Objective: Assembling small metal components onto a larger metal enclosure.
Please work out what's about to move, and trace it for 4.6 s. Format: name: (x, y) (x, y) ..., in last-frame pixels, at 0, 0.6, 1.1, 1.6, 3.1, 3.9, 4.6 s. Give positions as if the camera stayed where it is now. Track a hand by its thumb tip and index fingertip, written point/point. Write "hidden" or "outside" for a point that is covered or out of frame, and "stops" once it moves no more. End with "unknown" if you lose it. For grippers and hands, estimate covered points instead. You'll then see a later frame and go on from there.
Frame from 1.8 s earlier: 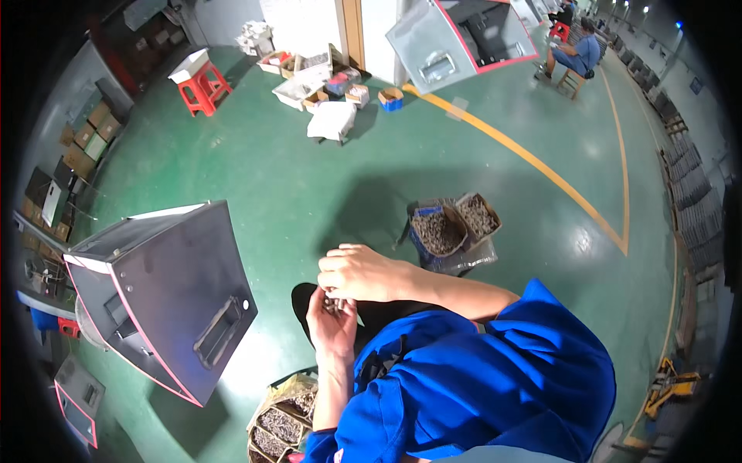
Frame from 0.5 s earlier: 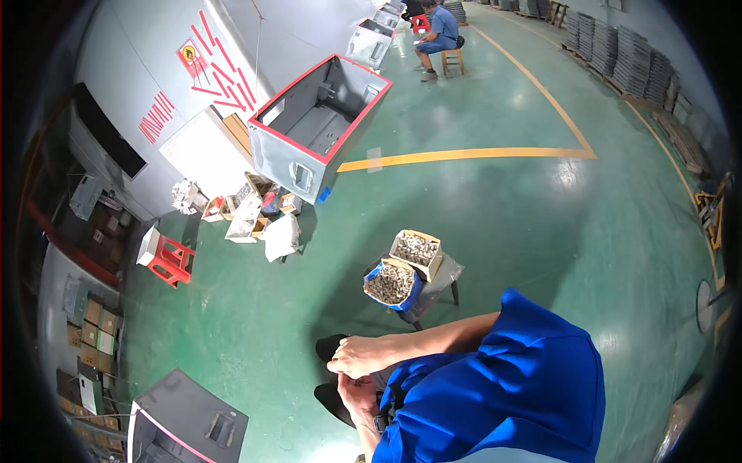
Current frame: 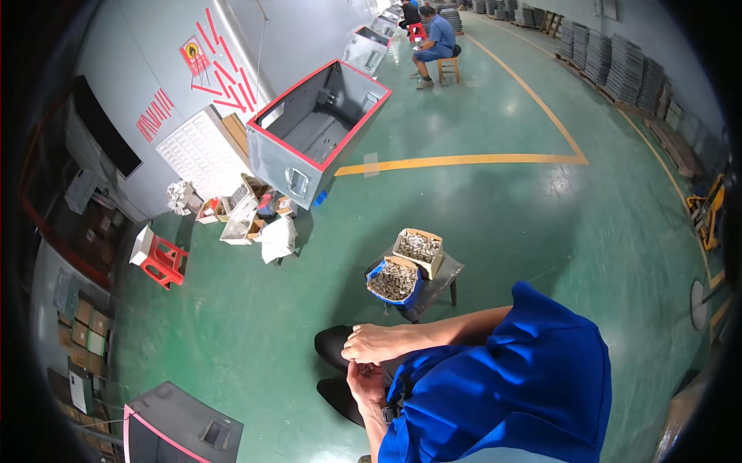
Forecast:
left hand: (351, 358)/(355, 356) (349, 364)/(356, 351) (354, 353)/(357, 344) (341, 371)/(348, 355) (340, 373)/(347, 361) (313, 377)/(318, 378) (308, 432)/(309, 424)
right hand: (359, 360)/(360, 356) (365, 374)/(354, 369) (367, 363)/(354, 363) (357, 378)/(353, 377) (344, 380)/(346, 376) (308, 331)/(298, 328) (276, 285)/(256, 273)

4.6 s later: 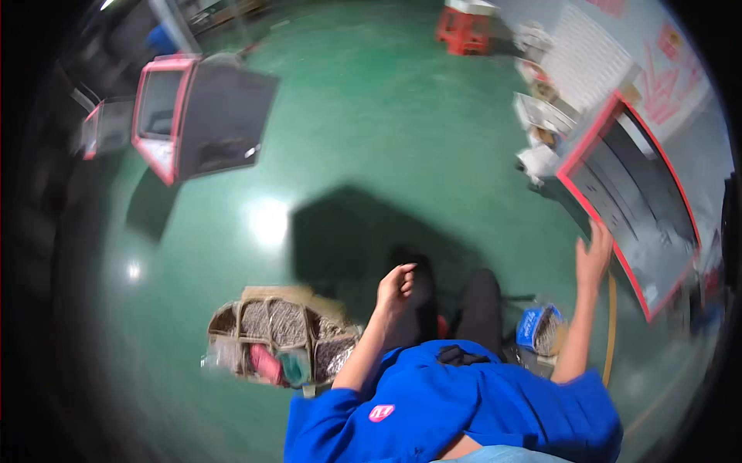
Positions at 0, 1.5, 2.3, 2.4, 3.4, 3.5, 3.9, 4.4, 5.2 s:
gray metal enclosure with red rim: (632, 203) (632, 203) (632, 203) (632, 203) (632, 203) (632, 203) (632, 203) (532, 147) (555, 164)
handful of small pale plugs: hidden hidden hidden hidden hidden hidden (531, 272) (524, 249) hidden
left hand: (403, 266)/(413, 266) (425, 266)/(416, 275) (440, 270)/(428, 278) (440, 271)/(428, 279) (521, 270)/(530, 274) (525, 269)/(534, 273) (534, 252)/(541, 256) (526, 232)/(535, 233) (584, 246)/(585, 254)
right hand: (582, 240)/(594, 220) (548, 255)/(565, 225) (500, 306)/(507, 283) (496, 312)/(503, 291) (535, 300)/(539, 301) (537, 298)/(541, 299) (578, 283)/(582, 282) (630, 249)/(631, 247) (616, 251)/(613, 253)

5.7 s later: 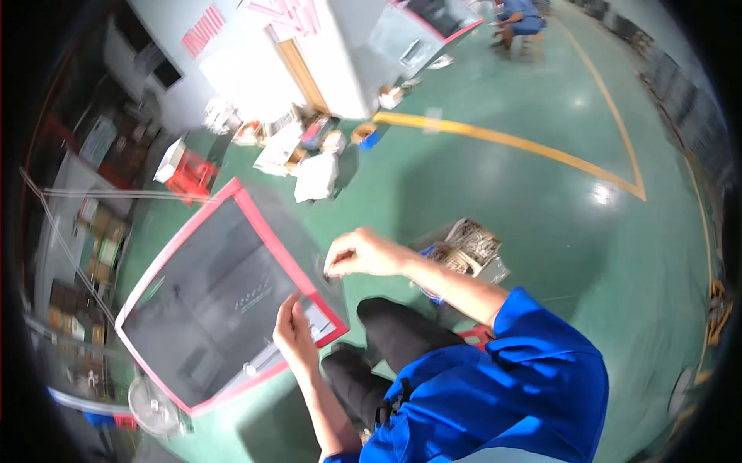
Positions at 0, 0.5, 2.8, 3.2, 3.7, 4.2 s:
gray metal enclosure with red rim: (230, 299) (219, 339) (194, 443) stops
left hand: (295, 306)/(300, 298) (272, 367)/(283, 374) (366, 386)/(368, 380) (358, 381)/(368, 384) (362, 384)/(370, 385) (370, 394)/(369, 382)
right hand: (333, 273)/(331, 270) (257, 285)/(255, 277) (399, 367)/(401, 353) (401, 376)/(404, 364) (396, 375)/(400, 364) (398, 376)/(402, 358)

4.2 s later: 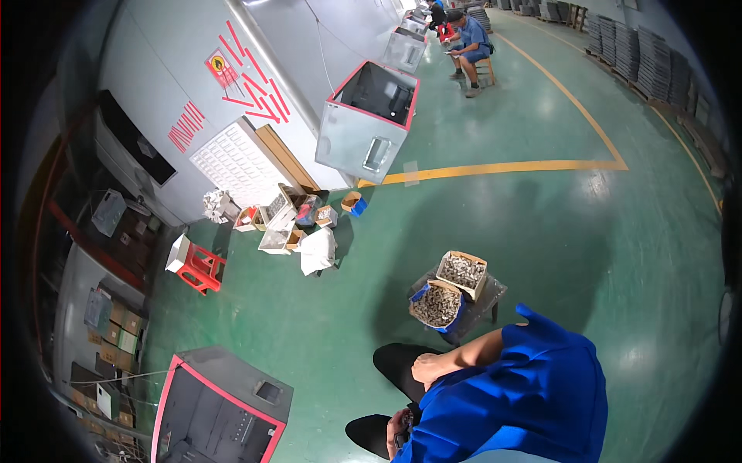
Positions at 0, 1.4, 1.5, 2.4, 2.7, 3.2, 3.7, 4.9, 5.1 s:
right hand: (429, 391)/(428, 374) (407, 369)/(423, 357) (408, 365)/(422, 355) (425, 350)/(429, 351) (433, 312)/(433, 306) (438, 311)/(442, 305) (436, 306)/(442, 303) stops

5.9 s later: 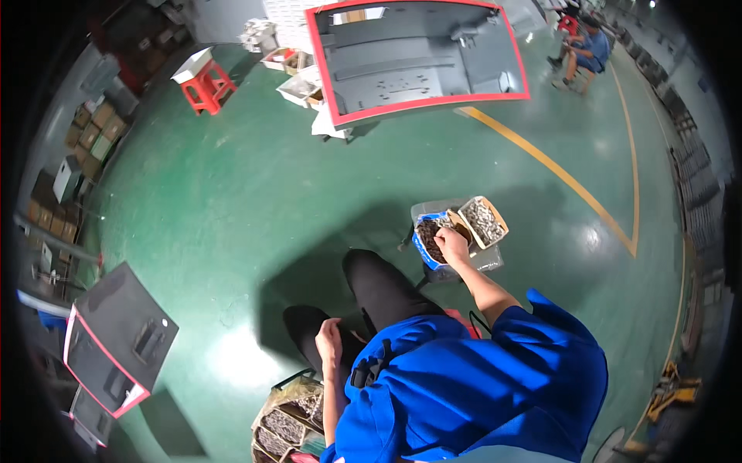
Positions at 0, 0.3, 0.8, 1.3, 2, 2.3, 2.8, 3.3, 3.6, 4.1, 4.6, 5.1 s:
gray metal enclosure with red rim: (415, 60) (415, 60) (415, 60) (415, 60) (415, 60) (415, 60) (415, 60) (396, 66) (400, 72) (393, 93) (368, 105) (358, 122)
left hand: (333, 322)/(336, 319) (309, 326)/(309, 320) (305, 318)/(305, 312) (302, 317)/(303, 311) (308, 318)/(311, 319) (308, 275)/(310, 271) (336, 180)/(328, 150) (329, 178)/(326, 155) (388, 141)/(391, 128) (436, 141)/(433, 132) (441, 157)/(460, 144) (427, 157)/(453, 141)
right hand: (436, 238)/(441, 236) (438, 243)/(441, 241) (435, 245)/(442, 245) (433, 238)/(438, 236) (435, 240)/(438, 239) (431, 240)/(439, 240) (496, 145)/(500, 142) (501, 107)/(501, 102) (502, 125)/(503, 116) (464, 193)/(465, 169) (490, 156)/(487, 145) (468, 181)/(469, 171)

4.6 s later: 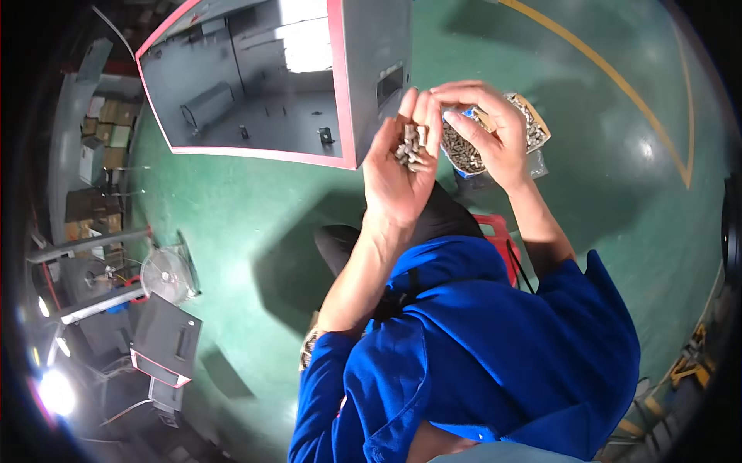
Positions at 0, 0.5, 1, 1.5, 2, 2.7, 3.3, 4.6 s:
gray metal enclosure with red rim: (278, 79) (268, 109) (268, 122) (254, 105) (257, 128) (266, 141) (257, 128) (261, 149)
handful of small pale plugs: (410, 146) (395, 158) (396, 166) (375, 163) (367, 155) (358, 172) (340, 200) (312, 244)
left hand: (384, 119)/(411, 94) (355, 132)/(394, 97) (358, 143)/(387, 109) (340, 147)/(358, 116) (334, 146)/(347, 115) (324, 164)/(344, 128) (312, 192)/(321, 155) (290, 242)/(282, 232)
right hand: (450, 115)/(444, 97) (416, 157)/(414, 144) (417, 154)/(414, 143) outside (313, 11)/(314, 5) (368, 141)/(359, 132) (297, 29)/(295, 24) (399, 122)/(397, 112)

